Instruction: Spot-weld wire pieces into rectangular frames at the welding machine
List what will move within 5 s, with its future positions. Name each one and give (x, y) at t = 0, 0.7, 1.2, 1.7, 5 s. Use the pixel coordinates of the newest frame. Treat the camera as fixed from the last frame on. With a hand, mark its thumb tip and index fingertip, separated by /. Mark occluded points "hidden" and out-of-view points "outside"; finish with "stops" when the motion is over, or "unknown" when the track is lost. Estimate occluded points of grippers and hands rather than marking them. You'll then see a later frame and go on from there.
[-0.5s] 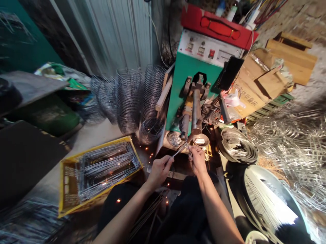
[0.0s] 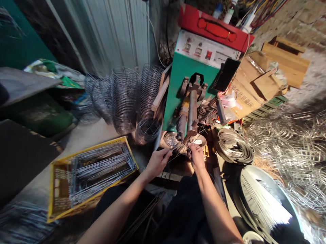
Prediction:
rectangular wire frame: (181, 144) (140, 165) (88, 172) hidden hidden
left hand: (172, 152)/(172, 158) (127, 176)/(130, 180) (45, 181)/(56, 183) (96, 192)/(92, 195) unknown
right hand: (189, 142)/(191, 149) (164, 215)/(168, 218) (165, 216)/(167, 219) (166, 212)/(166, 214) (268, 220)/(261, 218)

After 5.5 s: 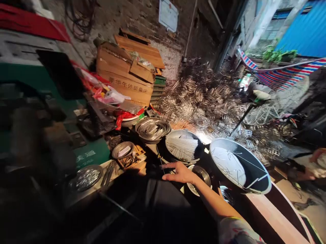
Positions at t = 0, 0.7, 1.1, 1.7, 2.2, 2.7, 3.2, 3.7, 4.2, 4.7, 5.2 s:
rectangular wire frame: hidden outside outside outside (90, 240) (87, 242) (89, 243) (88, 243) (88, 238) (84, 239) (82, 237)
straight wire rod: (162, 167) (115, 215) (111, 220) outside (96, 237) outside outside (96, 237) (94, 233) (94, 231) (92, 229)
right hand: (164, 179)/(160, 167) (139, 243)/(117, 234) outside outside outside outside outside outside outside outside outside

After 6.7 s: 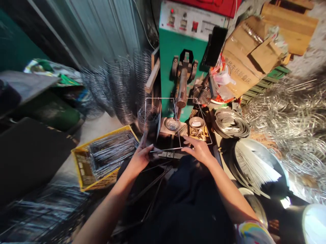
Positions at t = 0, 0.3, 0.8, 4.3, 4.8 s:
rectangular wire frame: (176, 123) (173, 106) (171, 102) (195, 142) (173, 131)
straight wire rod: (177, 124) (173, 106) (172, 101) hidden hidden
short metal pin: hidden hidden hidden (239, 166) (177, 137)
left hand: (154, 146)/(148, 133) (155, 123)/(147, 114) (155, 119)/(149, 111) (185, 144)/(183, 145) (160, 142)/(161, 145)
right hand: (183, 149)/(182, 136) (182, 124)/(183, 116) (181, 117)/(183, 112) (240, 164)/(235, 164) (179, 135)/(177, 140)

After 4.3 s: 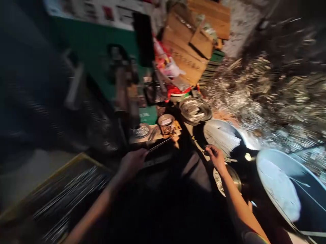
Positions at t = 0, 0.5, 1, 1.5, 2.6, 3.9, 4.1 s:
rectangular wire frame: (159, 145) (126, 146) (121, 145) (123, 141) (121, 139) (119, 140) (112, 152)
short metal pin: (206, 150) (135, 150) (125, 143) (128, 139) (126, 135) hidden hidden
left hand: (148, 153)/(148, 154) (108, 168)/(115, 168) (108, 168)/(115, 166) (113, 162)/(120, 160) (113, 159)/(119, 157) (113, 150)/(119, 150) (95, 174)/(103, 172)
right hand: (205, 148)/(203, 149) (136, 147)/(138, 152) (126, 141)/(130, 148) (129, 136)/(132, 142) (126, 132)/(130, 139) (136, 172)/(144, 176) (137, 194)/(143, 195)

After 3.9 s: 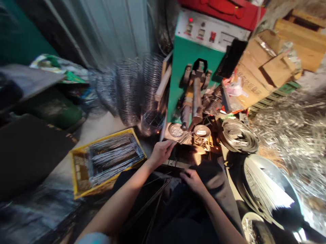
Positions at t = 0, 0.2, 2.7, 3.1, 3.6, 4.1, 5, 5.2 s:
rectangular wire frame: (181, 138) (172, 146) hidden hidden hidden hidden hidden hidden
rectangular wire frame: hidden hidden (183, 160) (161, 183) (158, 184) (176, 179) (193, 180) (195, 181)
straight wire rod: hidden hidden hidden hidden (252, 181) (207, 189) (192, 179) (189, 182)
left hand: (175, 145)/(176, 146) (156, 157)/(159, 158) (149, 192)/(149, 176) (124, 222)/(121, 198) (123, 222)/(118, 197) (147, 216)/(136, 191) (161, 213)/(152, 186) (163, 216)/(156, 189)
right hand: (180, 173)/(183, 179) (172, 192)/(174, 196) (266, 200)/(266, 196) unknown

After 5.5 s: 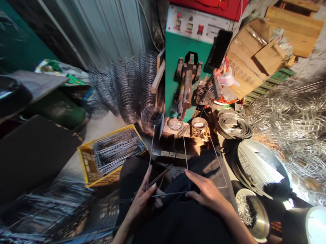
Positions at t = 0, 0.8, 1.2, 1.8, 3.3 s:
rectangular wire frame: (185, 159) (186, 156) (184, 154) (182, 136) (177, 103)
straight wire rod: (186, 159) (188, 157) (188, 154) (186, 140) (178, 102)
left hand: (158, 185)/(150, 169) (160, 186)/(150, 169) (160, 185)/(150, 168) (161, 162)/(153, 146) (160, 118)/(155, 111)
right hand: (190, 194)/(184, 172) (194, 193)/(186, 172) (193, 191)/(186, 170) (186, 165)/(184, 149) (184, 119)/(182, 117)

